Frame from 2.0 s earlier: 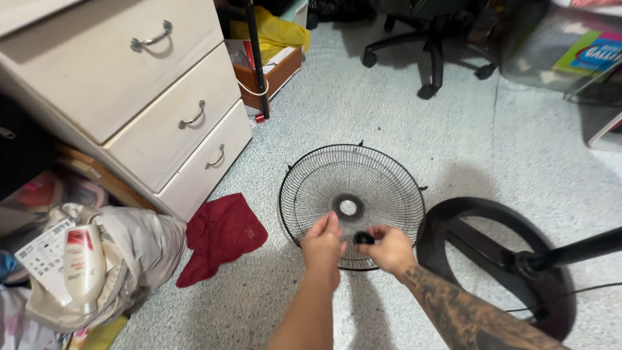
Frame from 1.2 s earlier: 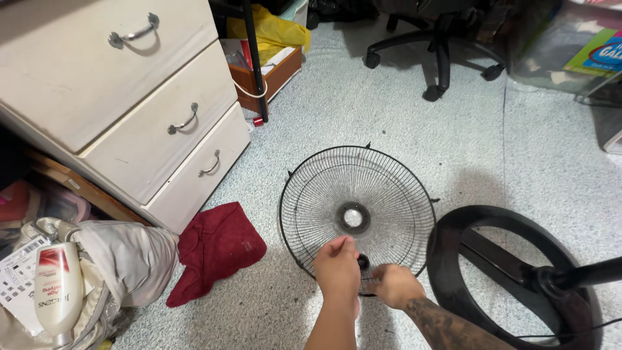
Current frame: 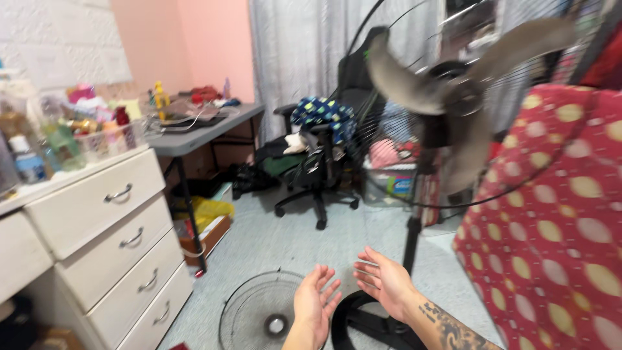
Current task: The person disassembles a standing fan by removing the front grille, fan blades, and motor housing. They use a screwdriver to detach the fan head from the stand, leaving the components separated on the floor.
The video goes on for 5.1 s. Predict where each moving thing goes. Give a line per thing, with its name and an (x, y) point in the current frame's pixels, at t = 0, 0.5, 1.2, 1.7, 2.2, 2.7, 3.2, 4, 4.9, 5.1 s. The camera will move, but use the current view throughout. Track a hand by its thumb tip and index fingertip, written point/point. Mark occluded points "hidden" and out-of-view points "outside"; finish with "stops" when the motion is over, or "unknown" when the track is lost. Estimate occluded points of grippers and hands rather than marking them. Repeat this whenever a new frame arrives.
grey three-blade fan propeller: (463, 97) (463, 97) (463, 97) (463, 97) (464, 101) (468, 97) (478, 97) (477, 96) (409, 120) (346, 134)
left hand: (316, 268)/(325, 268) (365, 205)/(376, 206) (395, 143)/(398, 144) (416, 143)/(399, 147) (448, 120)/(429, 124) (452, 118)/(429, 122) (467, 115)/(453, 121) (458, 102)/(449, 103) (383, 109)/(377, 117) (325, 123)/(324, 128)
right hand: (370, 250)/(360, 258) (449, 193)/(429, 202) (490, 134)/(475, 140) (457, 141)/(477, 132) (449, 124)/(444, 130) (453, 123)/(445, 130) (455, 122)/(448, 122) (460, 113)/(457, 109) (411, 130)/(406, 128) (366, 155)/(366, 147)

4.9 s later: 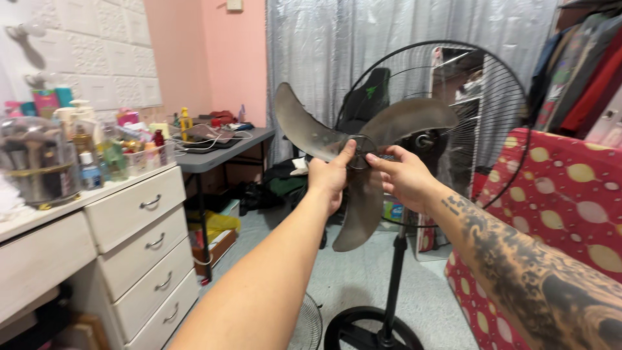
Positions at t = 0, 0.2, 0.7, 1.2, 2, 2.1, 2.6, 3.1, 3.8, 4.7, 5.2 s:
grey three-blade fan propeller: (359, 152) (318, 158) (260, 182) (259, 237) (282, 282) (283, 286) (291, 296) (276, 305) (276, 305) hidden hidden
left hand: (351, 141)/(350, 146) (309, 148)/(311, 151) (255, 175)/(257, 178) (244, 244)/(248, 250) (254, 278)/(257, 280) (254, 278)/(258, 280) (258, 275)/(263, 277) (259, 273)/(264, 272) (257, 250)/(264, 246) (348, 160)/(352, 159) (393, 128)/(389, 129)
right hand: (371, 157)/(371, 155) (337, 173)/(340, 167) (288, 205)/(288, 202) (280, 250)/(279, 252) (294, 294)/(296, 296) (295, 298)/(296, 300) (303, 309)/(303, 310) (296, 279)/(295, 282) (300, 234)/(296, 236) (428, 145)/(415, 147) (422, 132)/(418, 131)

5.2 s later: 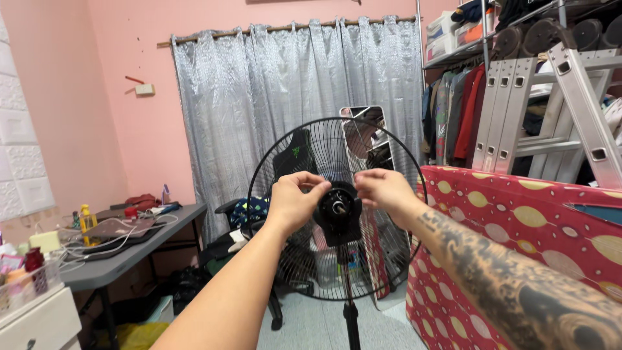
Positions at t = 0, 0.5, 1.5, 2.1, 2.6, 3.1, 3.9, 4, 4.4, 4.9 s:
black grille locking nut: (338, 204) (346, 198) (349, 197) (348, 197) (346, 194) (340, 195) (345, 191) stops
left hand: (327, 184)/(323, 185) (311, 195)/(312, 182) (262, 219)/(257, 173) (262, 219)/(259, 173) (270, 216)/(257, 170) (313, 231)/(315, 198) (308, 238)/(308, 208) (308, 239)/(308, 209) (307, 242)/(306, 213) (307, 242)/(307, 217)
right hand: (358, 180)/(355, 178) (341, 210)/(353, 195) (345, 211)/(351, 186) (359, 212)/(340, 193) (339, 199)/(346, 189) (337, 206)/(342, 188) (352, 205)/(338, 197) (351, 209)/(340, 197) (340, 201)/(352, 182) (352, 205)/(338, 194)

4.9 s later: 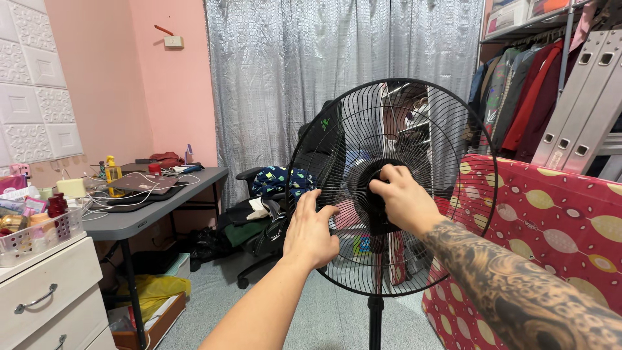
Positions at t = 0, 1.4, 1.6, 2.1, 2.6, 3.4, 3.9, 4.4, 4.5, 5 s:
right hand: (389, 202)/(373, 187) (377, 198)/(385, 174) (392, 203)/(372, 192) (377, 192)/(395, 172) (385, 201)/(371, 193) (383, 204)/(383, 175) (374, 203)/(374, 188) (387, 205)/(383, 181) (385, 202)/(370, 189) (375, 191)/(396, 171)

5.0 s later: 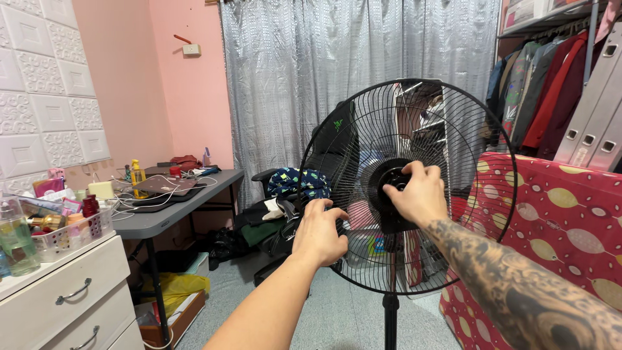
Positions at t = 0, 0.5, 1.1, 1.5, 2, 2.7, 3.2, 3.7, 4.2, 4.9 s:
left hand: (341, 239)/(344, 219) (340, 241)/(344, 220) (341, 240)/(345, 219) (342, 241)/(344, 221) (342, 241)/(345, 222) (338, 195)/(331, 188) (331, 189)/(333, 188) (338, 192)/(339, 193) (340, 196)/(339, 193) (342, 201)/(339, 195)
right hand: (387, 189)/(408, 169) (397, 207)/(386, 198) (393, 200)/(394, 175) (384, 207)/(377, 195) (390, 201)/(391, 178) (391, 201)/(389, 176) (379, 200)/(392, 174) (393, 203)/(382, 197) (380, 195)/(391, 175) (397, 209)/(383, 199)

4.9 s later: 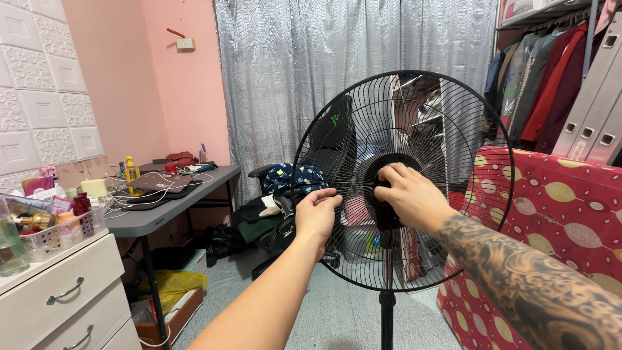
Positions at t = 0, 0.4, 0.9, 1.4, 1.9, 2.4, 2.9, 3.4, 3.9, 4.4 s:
right hand: (394, 204)/(380, 194) (384, 191)/(397, 163) (392, 211)/(382, 179) (389, 199)/(388, 174) (385, 181)/(407, 164) (387, 198)/(377, 178) (385, 193)/(401, 170) (377, 193)/(400, 167) (394, 195)/(382, 186) (378, 185)/(401, 164)

